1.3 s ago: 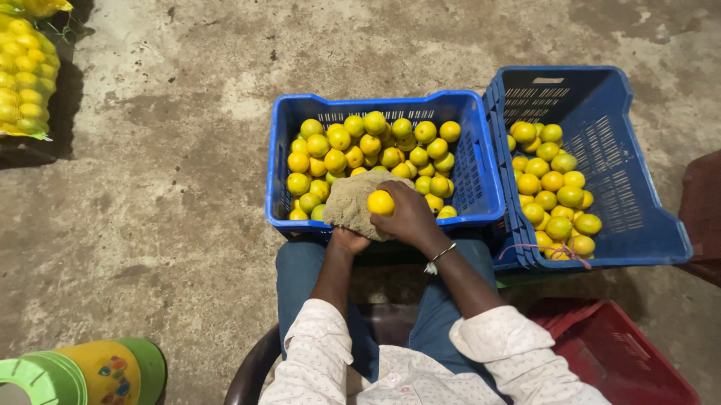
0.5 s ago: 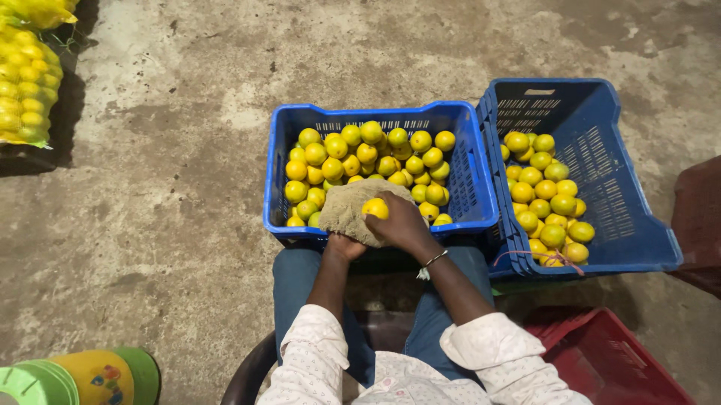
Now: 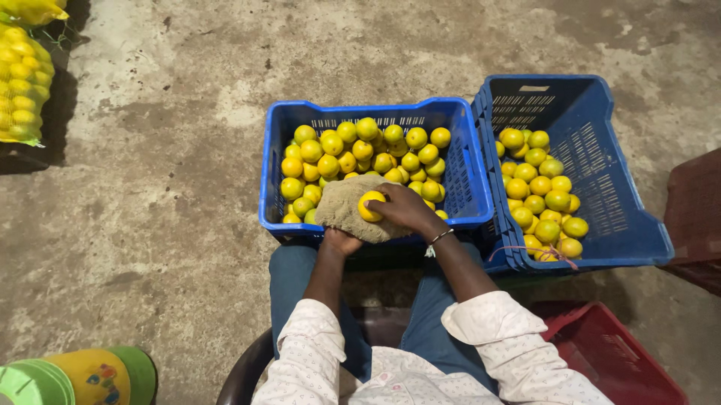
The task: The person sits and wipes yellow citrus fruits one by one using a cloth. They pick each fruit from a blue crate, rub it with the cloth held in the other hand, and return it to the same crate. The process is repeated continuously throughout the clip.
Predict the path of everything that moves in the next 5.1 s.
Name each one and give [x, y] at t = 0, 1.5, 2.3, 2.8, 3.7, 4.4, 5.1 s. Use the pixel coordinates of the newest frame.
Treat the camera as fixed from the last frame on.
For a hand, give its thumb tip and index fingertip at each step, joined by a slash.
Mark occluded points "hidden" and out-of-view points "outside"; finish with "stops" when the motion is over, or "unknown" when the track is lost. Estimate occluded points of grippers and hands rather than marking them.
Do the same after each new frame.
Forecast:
beige wiping cloth: [347, 205] [348, 206] [350, 206] [370, 208] [369, 211] [369, 214] [372, 209]
yellow citrus fruit: [372, 206] [372, 206] [375, 216] [540, 175] [543, 206] stops
yellow-green citrus fruit: [426, 207] [426, 207] [426, 207] [426, 207] [423, 206] [415, 200] [436, 180]
left hand: [336, 202]/[360, 194] [339, 205]/[362, 197] [340, 204]/[364, 197] [341, 202]/[365, 196] [337, 210]/[361, 204] [340, 214]/[364, 209] [339, 210]/[364, 203]
right hand: [367, 210]/[374, 190] [367, 218]/[375, 192] [369, 229]/[373, 205] [495, 174]/[504, 164] [421, 211]/[426, 186] [419, 215]/[412, 197] [423, 195]/[447, 184]

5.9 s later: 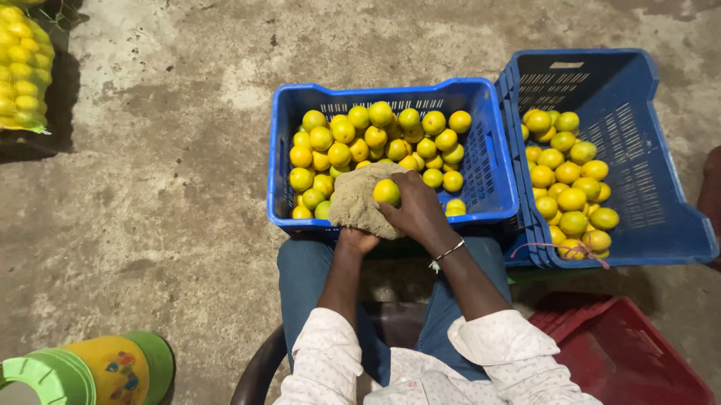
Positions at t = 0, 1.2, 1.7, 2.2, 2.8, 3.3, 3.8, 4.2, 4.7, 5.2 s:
beige wiping cloth: [360, 199] [372, 191] [371, 192] [373, 191] [374, 193] [371, 193] [373, 190] [371, 188] [370, 190] [369, 195]
left hand: [354, 197]/[374, 188] [367, 188]/[389, 178] [365, 187]/[388, 176] [364, 189]/[387, 179] [367, 189]/[388, 180] [364, 190]/[386, 179] [364, 190]/[387, 180] [361, 188]/[384, 176] [362, 192]/[386, 182] [362, 193]/[384, 182]

